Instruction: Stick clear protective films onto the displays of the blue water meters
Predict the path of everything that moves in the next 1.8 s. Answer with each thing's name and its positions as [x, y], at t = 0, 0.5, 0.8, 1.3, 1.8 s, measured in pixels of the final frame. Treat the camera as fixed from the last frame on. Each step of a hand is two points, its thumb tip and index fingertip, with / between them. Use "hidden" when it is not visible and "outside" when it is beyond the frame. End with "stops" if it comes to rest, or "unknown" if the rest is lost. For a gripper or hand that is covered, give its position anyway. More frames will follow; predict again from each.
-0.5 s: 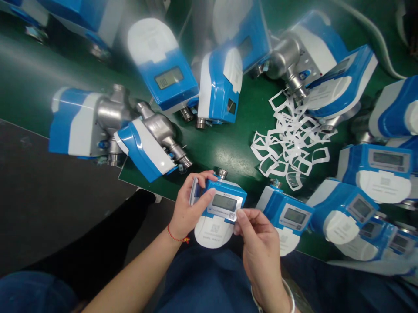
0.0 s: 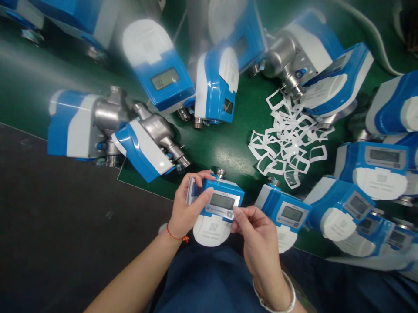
stack of display films: [192, 190] [192, 191] [192, 190] [194, 190] [189, 202]
left hand: [211, 189]/[202, 189] [211, 189]/[202, 188] [210, 188]/[202, 188] [216, 195]/[201, 189] [213, 209]/[196, 204]
right hand: [235, 207]/[236, 218] [235, 207]/[237, 219] [235, 208]/[236, 219] [232, 208]/[239, 220] [227, 198]/[232, 180]

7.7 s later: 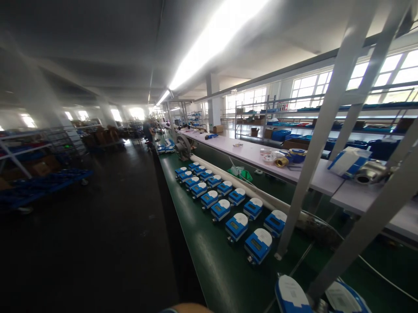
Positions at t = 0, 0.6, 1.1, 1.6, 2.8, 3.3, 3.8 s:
blue water meter with white lid: hidden [293, 306] [293, 306] [293, 306] outside outside outside

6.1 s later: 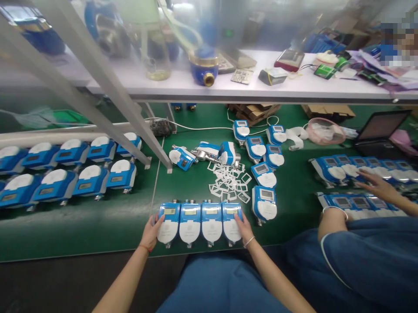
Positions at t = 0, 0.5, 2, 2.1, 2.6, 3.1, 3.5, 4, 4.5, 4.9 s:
blue water meter with white lid: [233, 222] [239, 222] [241, 216] stops
blue water meter with white lid: [168, 222] [175, 228] stops
stack of display films: hidden hidden [243, 257] [241, 260] [234, 268] [233, 266] [232, 263] [230, 263] [226, 260] [223, 257]
left hand: [162, 214]/[164, 212] [167, 219]/[168, 221] [259, 252]/[262, 238] [256, 254]/[259, 237] [248, 260]/[254, 239] [246, 256]/[252, 236] [244, 255]/[250, 235] [245, 254]/[250, 232] [239, 252]/[247, 233] [236, 250]/[241, 230]
right hand: [236, 213]/[236, 210] [241, 214]/[242, 210] [260, 250]/[257, 242] [261, 253]/[256, 249] [259, 267]/[259, 263] [255, 265]/[251, 258] [255, 255]/[249, 249] [251, 256]/[247, 250] [251, 258]/[246, 253] [249, 254]/[241, 249]

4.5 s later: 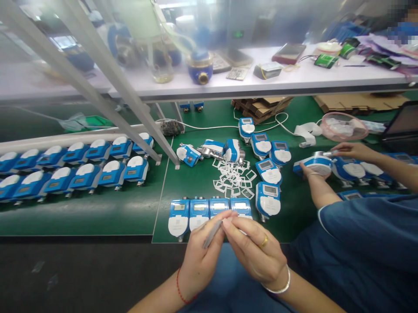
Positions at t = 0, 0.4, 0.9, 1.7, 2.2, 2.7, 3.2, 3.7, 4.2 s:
stack of display films: [212, 234] [210, 232] [203, 231] [192, 226] [180, 226] [200, 225] [210, 181] [236, 222] [237, 223]
clear display film with printed border: hidden hidden hidden hidden [200, 228] [214, 225] [269, 215] [260, 220] [251, 200]
left hand: [224, 227]/[234, 213] [222, 226]/[229, 212] [219, 251]/[220, 219] [203, 232]/[203, 222] [198, 218]/[192, 219] [207, 218]/[211, 218] [214, 180]/[211, 181] [241, 217]/[237, 215] [240, 218]/[236, 217]
right hand: [233, 232]/[224, 223] [230, 227]/[223, 222] [231, 231]/[226, 238] [222, 221]/[217, 224] [212, 228]/[210, 232] [223, 220]/[225, 226] [277, 217]/[278, 221] [268, 217]/[267, 222] [257, 196]/[258, 200]

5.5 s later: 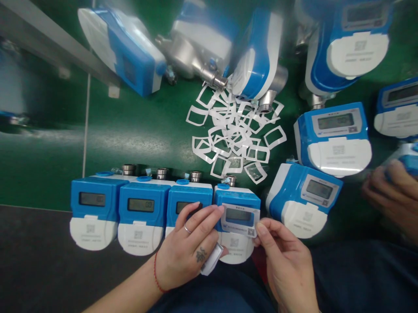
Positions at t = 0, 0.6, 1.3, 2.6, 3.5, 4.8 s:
stack of display films: [212, 259] [212, 258] [213, 257] [216, 254] [220, 271] [260, 283]
left hand: [225, 245]/[218, 240] [225, 246]/[219, 239] [226, 243]/[218, 239] [227, 239]/[220, 238] [224, 246]/[235, 245] [282, 272]/[273, 248]
right hand: [256, 228]/[255, 228] [256, 227]/[254, 228] [256, 226]/[255, 225] [256, 217]/[258, 227] [250, 224]/[263, 199] unknown

